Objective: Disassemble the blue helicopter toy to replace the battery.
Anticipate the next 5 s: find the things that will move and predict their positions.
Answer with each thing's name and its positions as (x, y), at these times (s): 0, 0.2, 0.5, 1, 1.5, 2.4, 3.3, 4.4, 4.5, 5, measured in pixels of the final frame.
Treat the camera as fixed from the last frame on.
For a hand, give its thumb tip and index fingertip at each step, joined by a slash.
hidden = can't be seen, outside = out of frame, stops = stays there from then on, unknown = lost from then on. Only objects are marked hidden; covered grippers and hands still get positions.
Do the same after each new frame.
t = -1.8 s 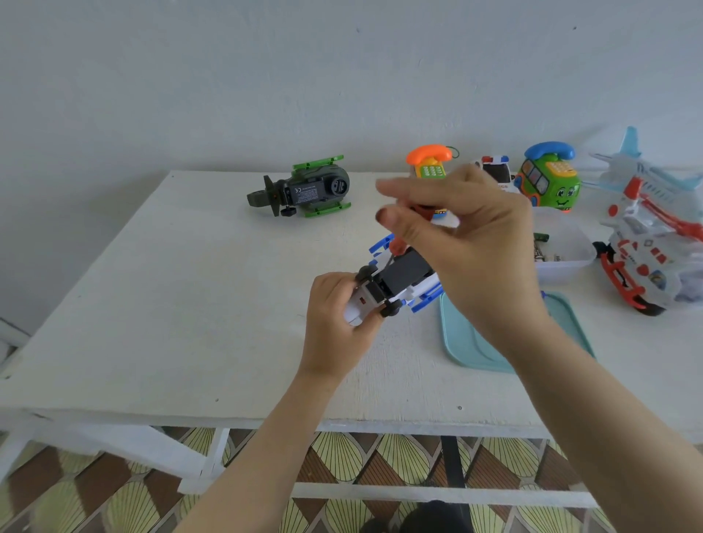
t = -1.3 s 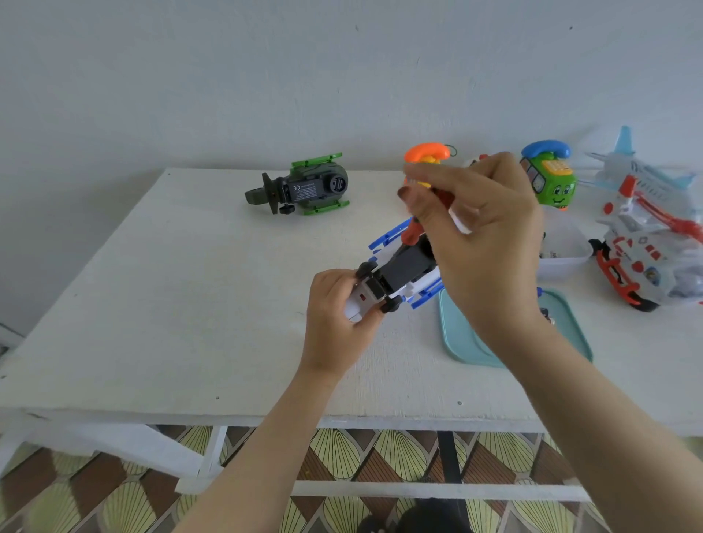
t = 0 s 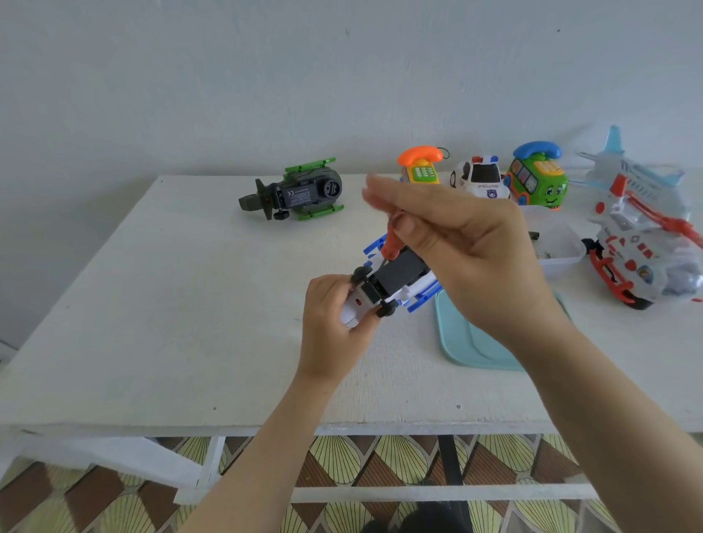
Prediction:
red-handled screwdriver: (391, 246) (395, 254) (390, 243) (395, 237) (398, 236) (396, 245) (404, 236) (393, 238) stops
right hand: (396, 221)/(378, 170) (387, 217)/(383, 195) (397, 218)/(377, 175) (410, 207)/(391, 142) (411, 192)/(399, 134) (392, 192)/(381, 174) (418, 199)/(401, 151) (409, 199)/(382, 154) (400, 202)/(380, 161) (417, 195)/(390, 183)

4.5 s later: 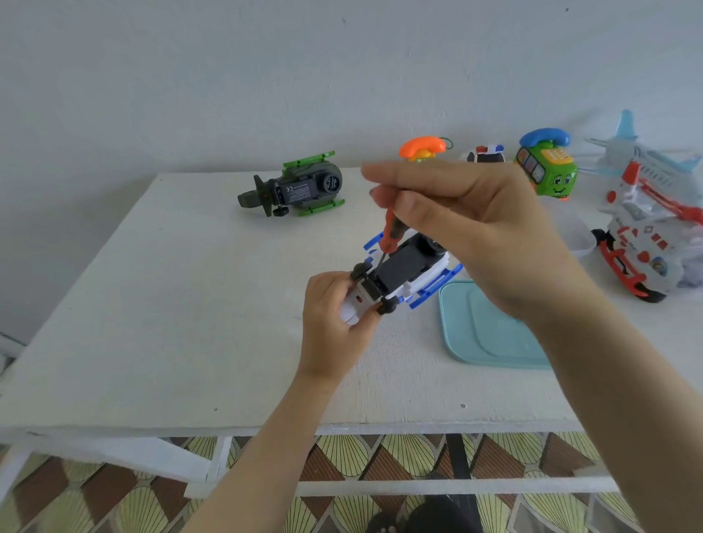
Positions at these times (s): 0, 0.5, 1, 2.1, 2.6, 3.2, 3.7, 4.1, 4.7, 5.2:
blue and white toy helicopter: (401, 268) (398, 268) (399, 268) (399, 274) (404, 263) (378, 288) (390, 240) (385, 187) (376, 235) (380, 236)
red-handled screwdriver: (389, 241) (392, 236) (395, 235) (393, 255) (446, 238) (510, 222) (485, 205) (453, 214) (412, 282) (441, 219)
left hand: (386, 296)/(366, 282) (381, 295)/(363, 285) (382, 295)/(363, 284) (387, 296)/(365, 290) (382, 295)/(364, 283) (349, 258)/(340, 269) (316, 179)/(338, 213) (321, 159)/(368, 178) (375, 204)/(375, 228) (384, 201)/(380, 223)
right hand: (397, 199)/(374, 156) (415, 190)/(386, 179) (401, 193)/(378, 171) (384, 216)/(374, 200) (449, 212)/(475, 221) (510, 222)/(491, 249) (429, 250)/(440, 236) (416, 210)/(397, 217) (387, 256)/(398, 276) (410, 239)/(424, 242)

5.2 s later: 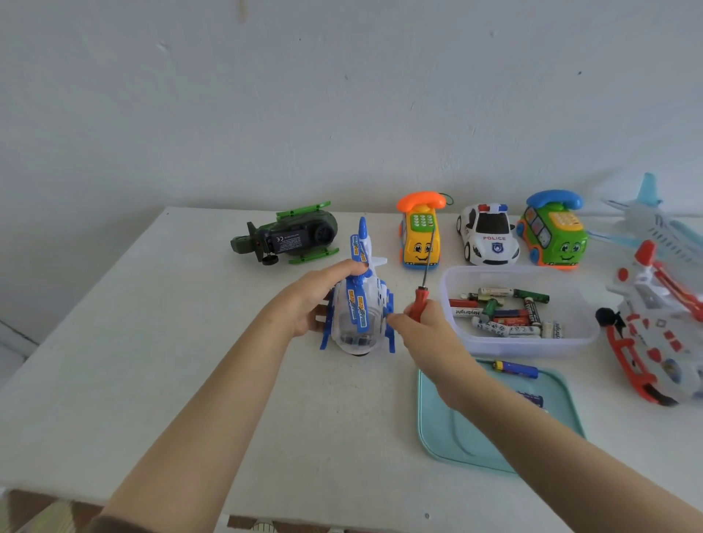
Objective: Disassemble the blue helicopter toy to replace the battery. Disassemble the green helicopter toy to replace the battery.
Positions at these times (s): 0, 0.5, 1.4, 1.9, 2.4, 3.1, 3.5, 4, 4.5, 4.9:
green toy helicopter: (291, 236) (291, 236) (292, 239) (286, 242) (251, 296) (271, 313) (267, 308) (255, 323) (266, 322) (257, 315)
red-handled screwdriver: (422, 295) (427, 285) (404, 272) (369, 281) (267, 309) (259, 340) (283, 317) (284, 313) (203, 313) (158, 313)
left hand: (366, 268)/(362, 288) (367, 258)/(360, 286) (236, 272)/(238, 247) (225, 264)/(221, 256) (173, 319)/(166, 300) (207, 335)/(211, 277) (187, 330)/(205, 296) (203, 359)/(191, 318) (212, 353)/(200, 319) (209, 350)/(194, 323)
right hand: (388, 313)/(402, 318) (398, 303)/(409, 310) (382, 291)/(380, 298) (352, 293)/(345, 308) (273, 317)/(257, 318) (263, 348)/(249, 355) (294, 322)/(269, 335) (287, 322)/(271, 332) (210, 306)/(230, 287) (178, 303)/(167, 278)

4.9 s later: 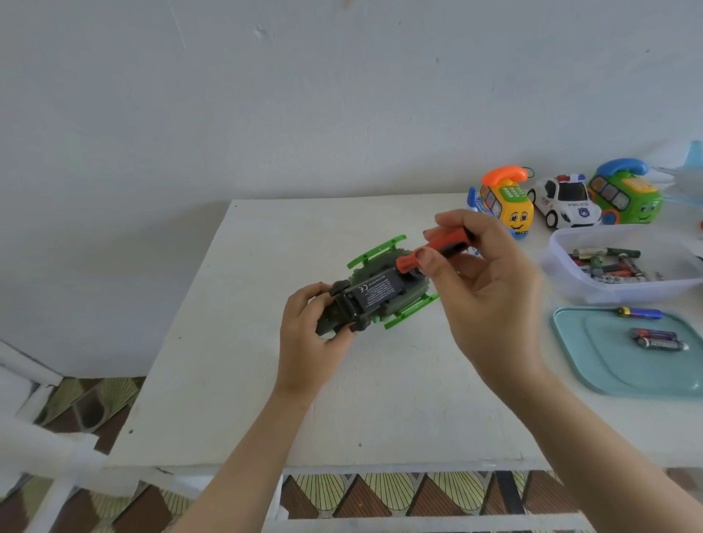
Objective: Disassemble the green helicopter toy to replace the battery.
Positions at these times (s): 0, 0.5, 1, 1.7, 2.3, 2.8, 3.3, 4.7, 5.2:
green toy helicopter: (379, 289) (375, 289) (371, 292) (369, 291) (370, 292) (369, 292) (372, 292) (364, 286) (366, 283)
red-handled screwdriver: (410, 262) (393, 271) (386, 260) (356, 251) (359, 246) (354, 249) (358, 252) (357, 248) (366, 247)
right hand: (422, 252)/(436, 222) (406, 263)/(408, 231) (383, 261)/(384, 213) (348, 210)/(357, 188) (366, 195)/(356, 177) (356, 196)/(354, 183) (338, 206)/(350, 181) (357, 205)/(366, 174) (383, 209)/(368, 184)

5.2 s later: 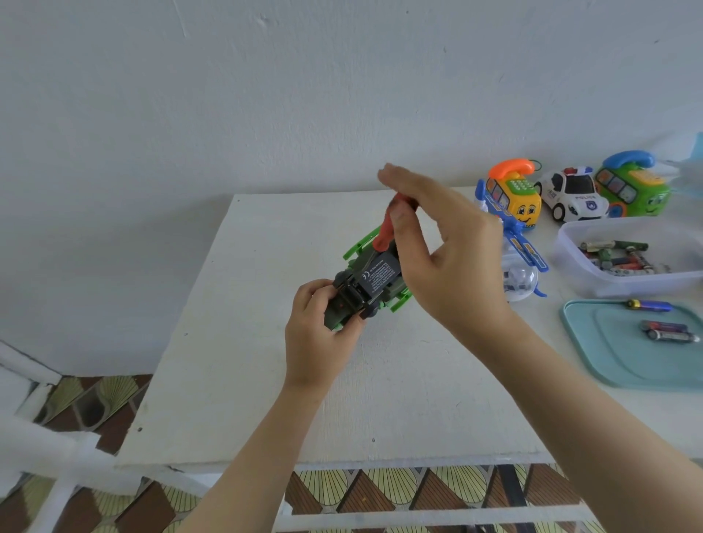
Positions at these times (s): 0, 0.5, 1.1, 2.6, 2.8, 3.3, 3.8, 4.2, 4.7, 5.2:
green toy helicopter: (376, 277) (375, 278) (374, 280) (370, 274) (368, 273) (371, 272) (369, 274) (371, 269) (365, 265) (364, 265)
red-handled screwdriver: (383, 240) (377, 238) (376, 241) (382, 230) (383, 239) (383, 234) (376, 233) (395, 242) (410, 305) (397, 324)
right hand: (401, 200)/(386, 174) (386, 196)/(382, 169) (374, 187)/(378, 175) (403, 187)/(398, 174) (385, 197)/(399, 183) (401, 187)/(400, 166) (390, 190)/(373, 169) (401, 208)/(408, 212) (414, 303)/(431, 320) (395, 331)/(411, 342)

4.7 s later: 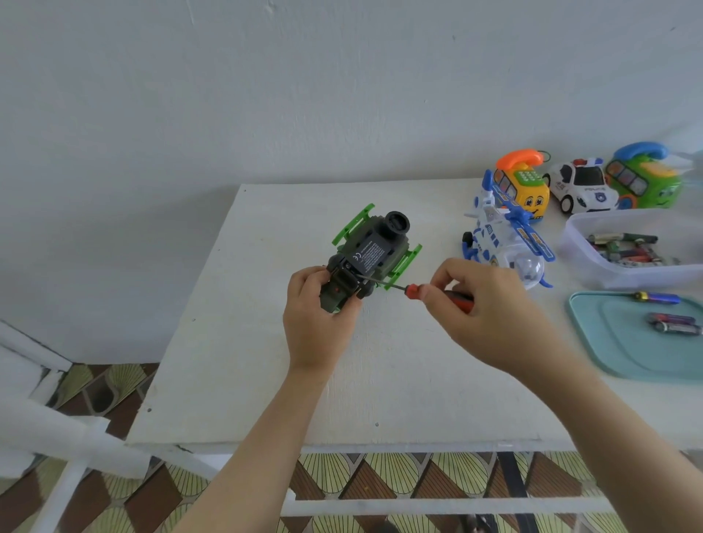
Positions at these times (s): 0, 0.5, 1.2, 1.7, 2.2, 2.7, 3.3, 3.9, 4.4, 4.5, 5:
green toy helicopter: (370, 254) (370, 254) (371, 255) (374, 259) (391, 219) (537, 141) (647, 150) (655, 158) (655, 166) (655, 165) (661, 170)
red-handled screwdriver: (415, 291) (402, 310) (457, 253) (453, 271) (506, 237) (671, 180) outside outside outside outside outside
left hand: (356, 294)/(338, 283) (354, 294)/(338, 281) (359, 292)/(342, 270) (365, 292)/(346, 267) (371, 248)/(353, 228) (492, 159)/(489, 133) (608, 154)/(617, 127) (628, 162)/(621, 139) (626, 166)/(621, 148) (626, 168)/(622, 147) (634, 171)/(626, 150)
right hand: (420, 289)/(436, 306) (400, 317)/(415, 328) (454, 261)/(466, 271) (455, 277)/(462, 283) (514, 239)/(515, 268) (685, 180)/(663, 194) outside outside outside outside outside

